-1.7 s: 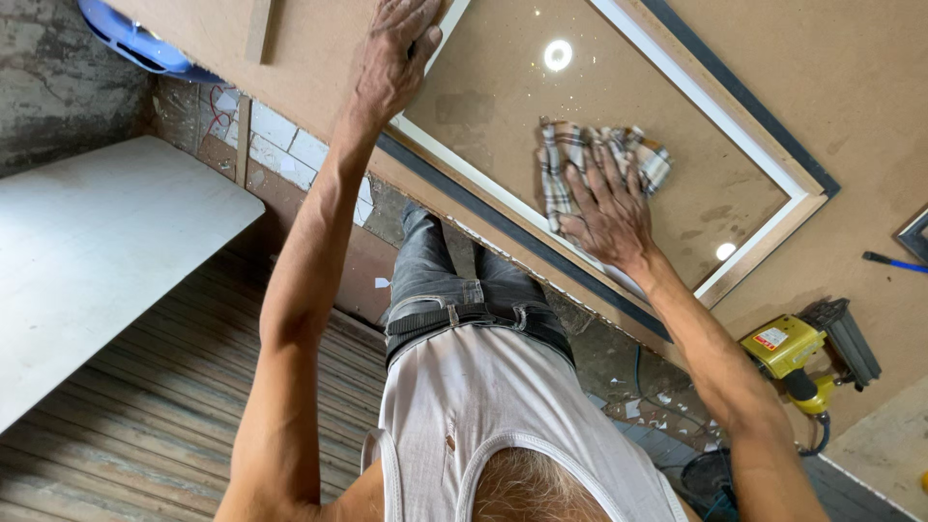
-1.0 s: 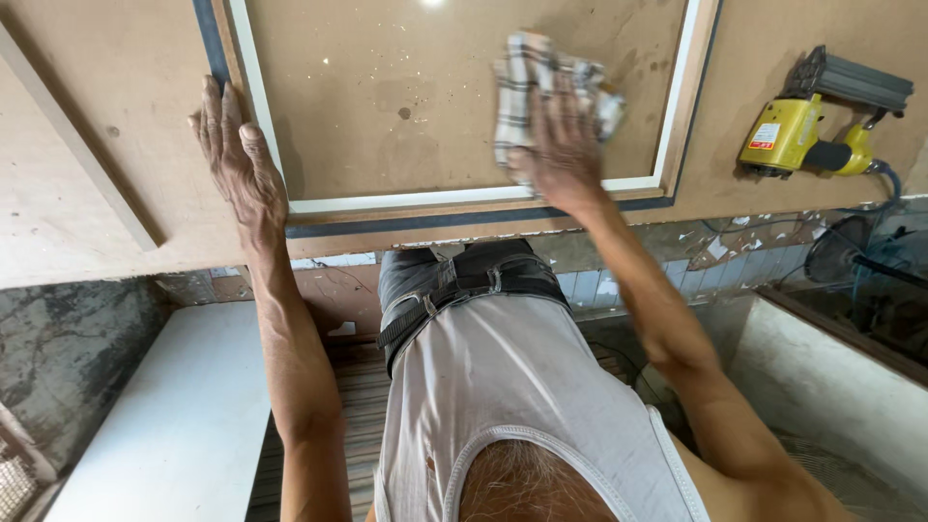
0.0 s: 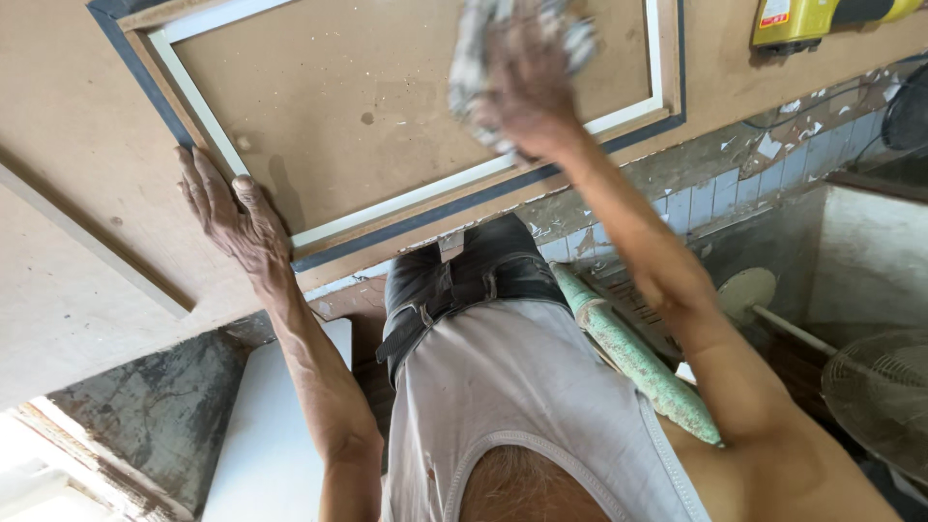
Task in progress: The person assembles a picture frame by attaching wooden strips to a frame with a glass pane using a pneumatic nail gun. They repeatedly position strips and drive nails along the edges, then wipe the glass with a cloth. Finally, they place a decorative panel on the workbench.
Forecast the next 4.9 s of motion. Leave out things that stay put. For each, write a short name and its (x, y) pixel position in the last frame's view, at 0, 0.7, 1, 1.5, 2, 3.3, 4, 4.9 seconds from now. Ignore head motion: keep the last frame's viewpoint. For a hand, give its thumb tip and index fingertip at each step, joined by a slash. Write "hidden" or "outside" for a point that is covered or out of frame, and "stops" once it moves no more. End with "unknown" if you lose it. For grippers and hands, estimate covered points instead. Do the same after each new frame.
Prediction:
plaid cloth: (515, 65) (559, 31) (280, 156) (597, 64) (569, 53) (230, 109) (538, 10) outside
left hand: (240, 180)/(197, 151) (255, 173)/(203, 148) (243, 178)/(198, 146) (237, 180)/(191, 152) (244, 176)/(191, 153) (252, 163)/(204, 134) (221, 148)/(183, 124) (249, 151)/(210, 118)
right hand: (479, 107)/(506, 30) (520, 108)/(505, 25) (312, 191)/(269, 138) (564, 113)/(614, 48) (536, 109)/(527, 32) (268, 164)/(206, 73) (539, 29)/outside (34, 151)/outside

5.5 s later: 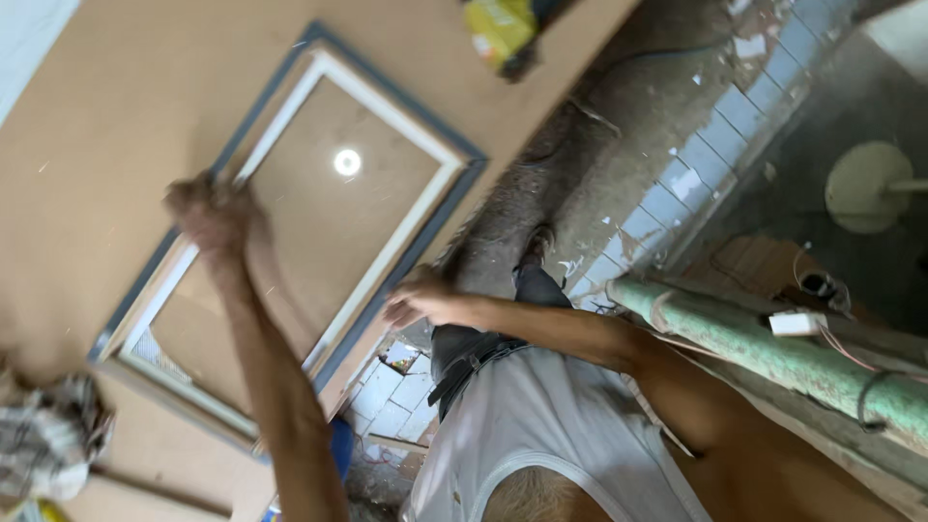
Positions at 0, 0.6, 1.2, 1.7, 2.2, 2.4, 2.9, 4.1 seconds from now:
left hand: (239, 169)/(220, 171) (598, 103)/(589, 95) outside outside outside outside outside outside
right hand: (389, 294)/(388, 302) (692, 47)/(672, 54) (846, 98)/(842, 109) outside outside outside outside outside

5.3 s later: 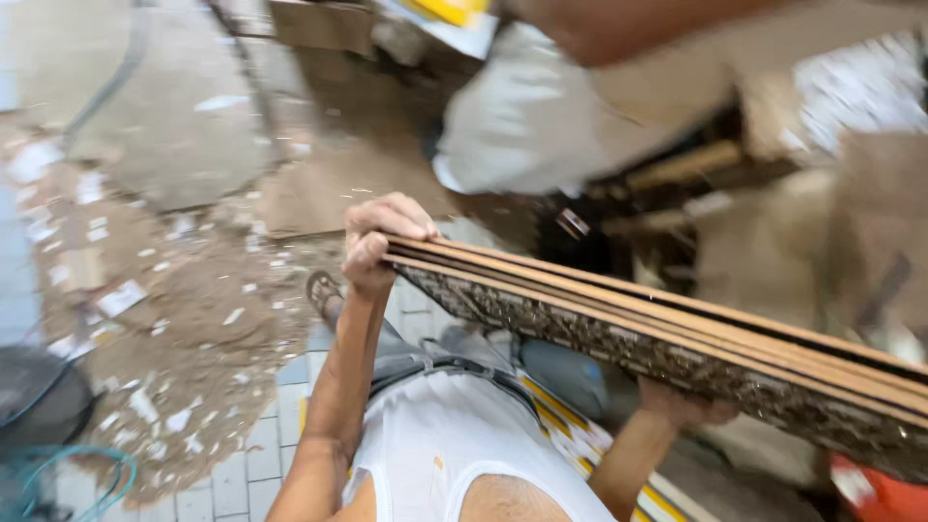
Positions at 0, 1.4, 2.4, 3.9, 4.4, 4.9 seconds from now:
stack of black calligraphy panels: (652, 348) outside outside outside outside outside
left hand: (375, 240)/(414, 234) outside outside outside outside outside
right hand: (732, 399)/(733, 330) outside outside outside outside outside

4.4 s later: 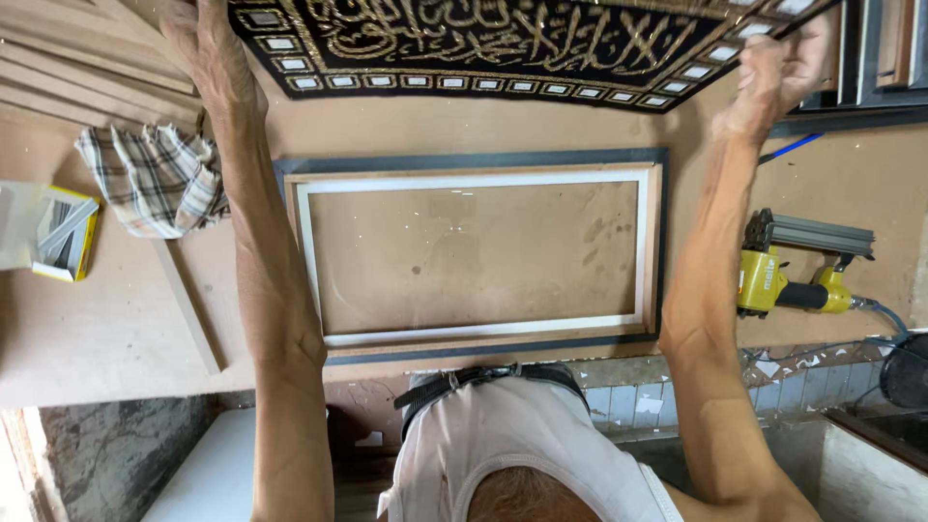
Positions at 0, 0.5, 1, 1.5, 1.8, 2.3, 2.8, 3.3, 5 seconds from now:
stack of black calligraphy panels: (496, 34) (503, 140) stops
black calligraphy panel with brown backing: (508, 51) (483, 186) (476, 247) (466, 244) (479, 246) (489, 271) (484, 269) (468, 256) (463, 267)
yellow pneumatic nail gun: (795, 271) (795, 271) (795, 271) (795, 271) (795, 271) (795, 271) (795, 271) (795, 271) (733, 368)
left hand: outside (242, 187)/(291, 166) (317, 299)/(294, 277) (316, 284)/(294, 264) (310, 290)/(289, 269) (331, 184)/(334, 164) (336, 180)/(336, 174) (555, 194)/(531, 155) (662, 233)/(634, 185)
right hand: (761, 41)/(796, 2) (759, 163)/(696, 160) (671, 269)/(676, 227) (653, 264)/(667, 228) (651, 273)/(668, 239) (639, 342)/(662, 313) (647, 336)/(663, 312) (634, 340)/(656, 311) (717, 397)/(722, 355)

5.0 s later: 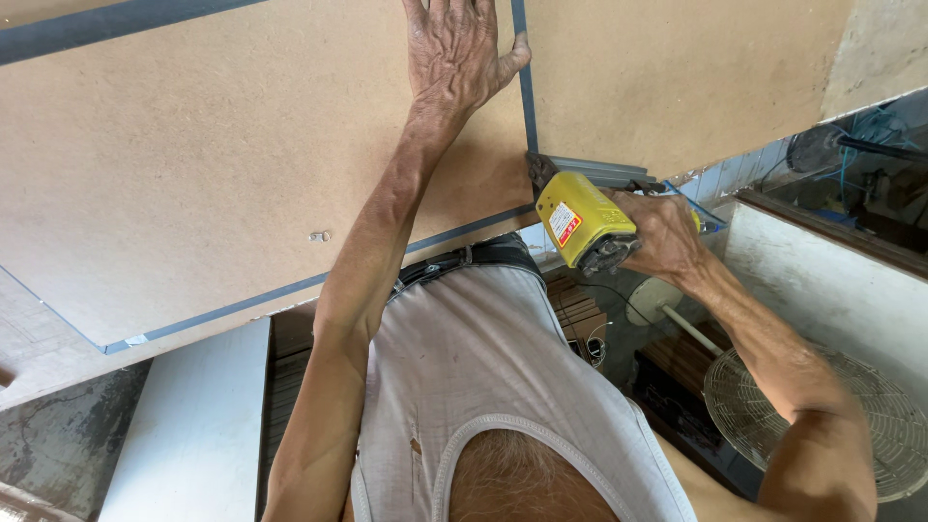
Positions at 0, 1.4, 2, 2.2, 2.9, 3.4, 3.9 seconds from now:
yellow pneumatic nail gun: (602, 215) (589, 103) (619, 121) (540, 106) (489, 11) (485, 16) (198, 57)
left hand: (528, 43)/outside (494, 41)/(527, 6) (426, 20)/outside (291, 53)/outside (256, 79)/(193, 20) (260, 81)/(200, 25) (257, 81)/(192, 20)
right hand: (594, 243)/(599, 195) (609, 156)/(617, 114) (624, 180)/(628, 152) (572, 129)/(565, 92) (554, 61)/(546, 18) (547, 68)/(551, 33) (395, 123)/(386, 79)

